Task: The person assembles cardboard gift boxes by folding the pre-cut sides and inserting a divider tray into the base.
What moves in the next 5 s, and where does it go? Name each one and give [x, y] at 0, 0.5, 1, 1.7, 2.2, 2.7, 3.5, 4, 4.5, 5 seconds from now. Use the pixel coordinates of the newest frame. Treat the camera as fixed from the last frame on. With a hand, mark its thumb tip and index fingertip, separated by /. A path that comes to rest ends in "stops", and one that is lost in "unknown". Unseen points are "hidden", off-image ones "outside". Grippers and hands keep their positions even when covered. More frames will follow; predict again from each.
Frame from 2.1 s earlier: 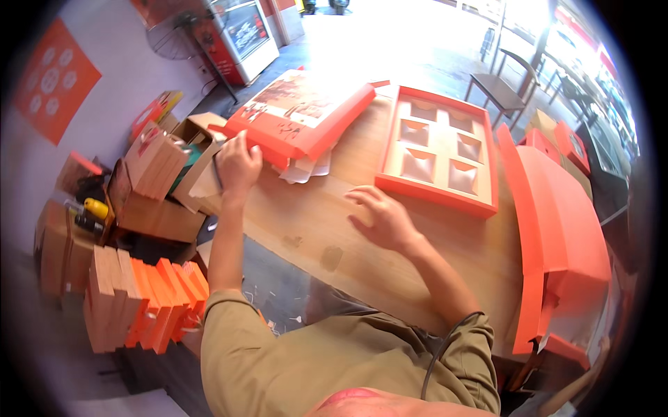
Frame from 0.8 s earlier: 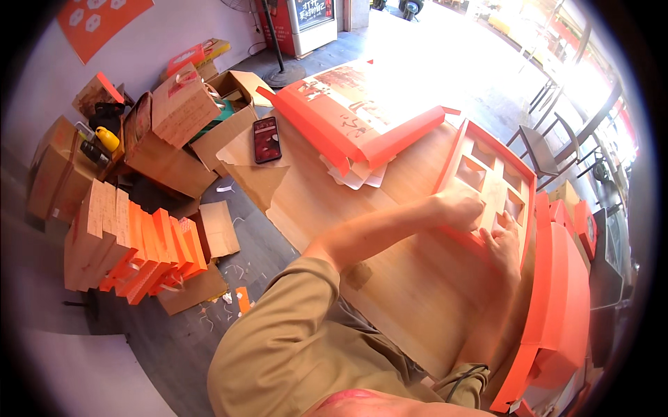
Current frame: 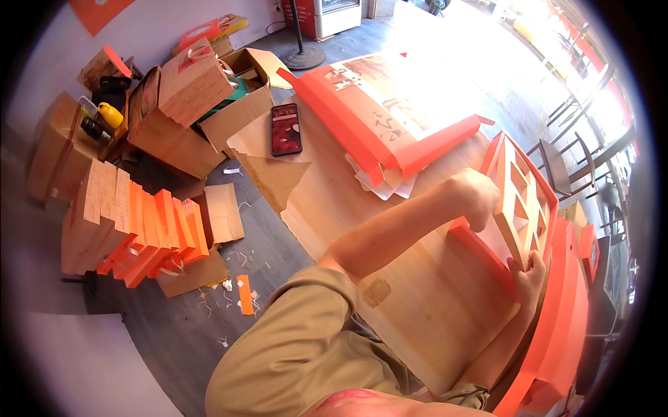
tan six-pocket cardboard divider tray: [522, 202] [573, 207] [587, 208] [566, 205] [562, 193] [522, 228] [465, 330] [450, 336] [442, 330] [437, 322]
left hand: [471, 218]/[472, 216] [480, 230]/[477, 230] [481, 231]/[478, 226] [391, 212]/[394, 205] [500, 132]/[512, 147] [448, 213]/[454, 203] [351, 383]/[365, 369] [449, 231]/[466, 224] [448, 209]/[453, 197] [443, 205]/[448, 193]
right hand: [513, 260]/[524, 267] [554, 256]/[552, 267] [539, 256]/[552, 263] [525, 243]/[535, 252] [513, 257]/[525, 256] [490, 282]/[508, 284] [475, 342]/[490, 329] [459, 338]/[476, 333] [481, 315]/[498, 299] [491, 312]/[507, 299]

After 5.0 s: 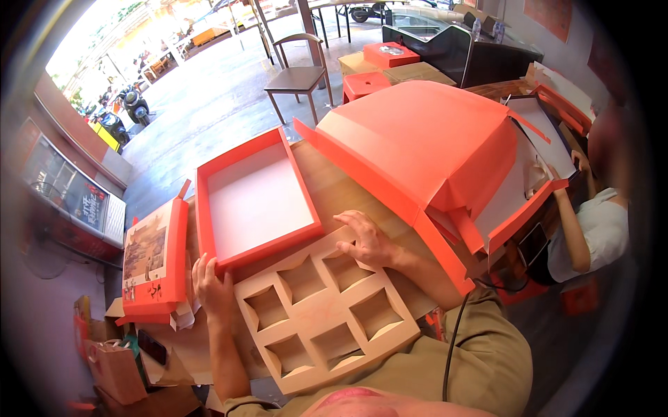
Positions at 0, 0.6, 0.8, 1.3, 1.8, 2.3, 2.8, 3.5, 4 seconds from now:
tan six-pocket cardboard divider tray: [322, 310] [322, 313] [323, 316] [325, 317] [324, 317] [322, 319] [319, 319] [314, 320] [313, 320]
left hand: [225, 269]/[214, 263] [244, 280]/[238, 283] [245, 280]/[240, 284] [236, 283]/[235, 296] [244, 279]/[237, 283] [245, 281]/[234, 283] [246, 281]/[233, 283] [248, 282]/[224, 274] [248, 274]/[227, 273]
right hand: [340, 245]/[338, 218] [348, 230]/[356, 229] [347, 230]/[352, 232] [346, 224]/[348, 224] [346, 223]/[345, 219] [348, 232]/[350, 224] [348, 235]/[349, 228] [338, 235]/[339, 228] [327, 270]/[322, 253]

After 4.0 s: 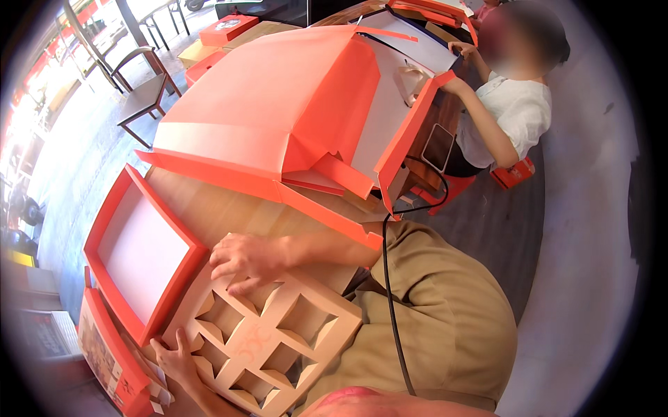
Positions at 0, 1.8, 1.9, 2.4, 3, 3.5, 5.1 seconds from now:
left hand: [177, 329]/[162, 337] [195, 341]/[170, 330] [195, 341]/[171, 330] [196, 342]/[170, 331] [194, 338]/[167, 325] [224, 346]/[196, 324] [244, 353]/[203, 319]
right hand: [232, 292]/[218, 278] [264, 315]/[225, 295] [265, 314]/[226, 296] [266, 317]/[226, 297] [265, 318]/[225, 293] stops

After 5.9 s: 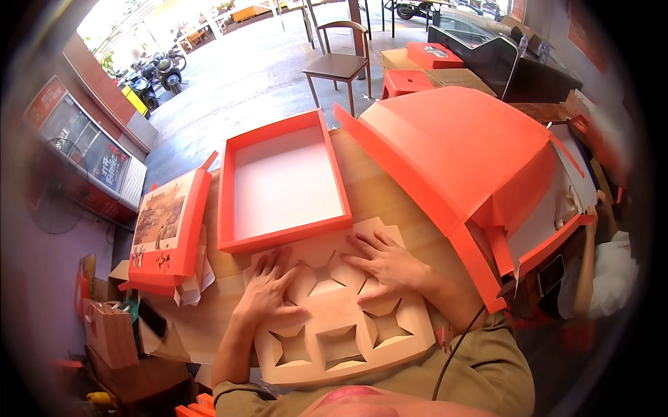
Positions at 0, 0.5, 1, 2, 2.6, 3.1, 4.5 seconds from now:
tan six-pocket cardboard divider tray: [334, 305] [335, 306] [334, 304] [332, 305] [332, 302] [332, 303] [319, 230]
orange box base with white interior: [283, 182] [283, 182] [283, 182] [283, 182] [282, 180] [219, 151] [170, 224]
left hand: [308, 313]/[300, 264] [308, 312]/[299, 263] [308, 311]/[300, 263] [257, 261]/[244, 241] [248, 246]/[232, 236] [212, 249]/[194, 252] [302, 298]/[288, 255]
right hand: [360, 300]/[346, 253] [361, 300]/[344, 257] [360, 300]/[345, 255] [361, 298]/[347, 251] [361, 298]/[348, 250] [362, 295]/[348, 248] [356, 249]/[364, 224]

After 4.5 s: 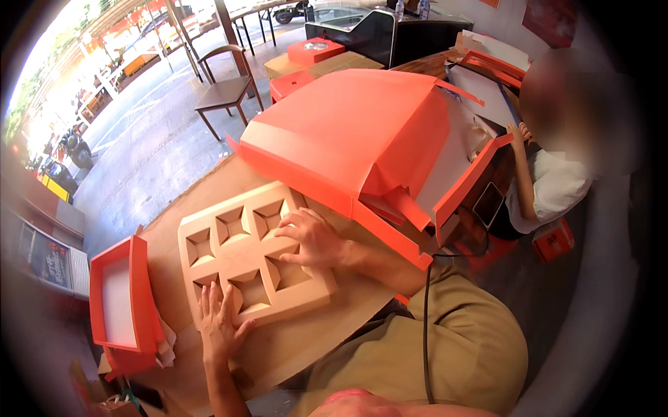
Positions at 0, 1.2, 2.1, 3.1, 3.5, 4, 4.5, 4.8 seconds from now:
tan six-pocket cardboard divider tray: [244, 254] [239, 253] [233, 248] stops
left hand: [256, 320]/[228, 287] [252, 311]/[227, 280] [254, 300]/[225, 271] [241, 262]/[210, 241] [239, 258]/[209, 237] [234, 257]/[208, 237] [216, 236]/[200, 230] [197, 217]/[191, 228]
right hand: [283, 259]/[281, 234] [295, 291]/[274, 248] [257, 274]/[241, 236] [257, 276]/[244, 236] [241, 258]/[232, 221] stops

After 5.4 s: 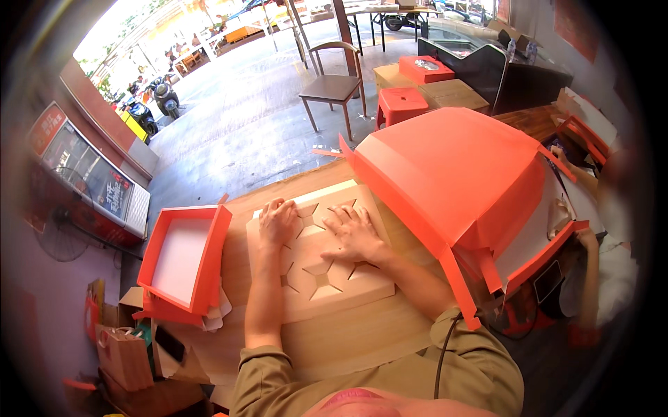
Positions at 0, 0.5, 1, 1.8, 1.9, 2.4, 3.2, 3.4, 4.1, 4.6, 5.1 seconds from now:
left hand: [294, 209]/[291, 202] [292, 209]/[289, 200] [285, 209]/[272, 204] [286, 208]/[270, 202] [285, 208]/[270, 202] [285, 209]/[271, 204] [286, 208]/[268, 201] [285, 208]/[268, 202] [275, 194]/[260, 183] [221, 262]/[195, 240] [202, 280]/[193, 272]
right hand: [324, 256]/[325, 218] [326, 255]/[327, 214] [326, 252]/[328, 214] [324, 252]/[327, 217] [316, 265]/[317, 231] [312, 304]/[297, 273] [317, 280]/[312, 240] [316, 278]/[311, 240] [319, 274]/[314, 239] [321, 269]/[316, 229] [326, 271]/[314, 228]

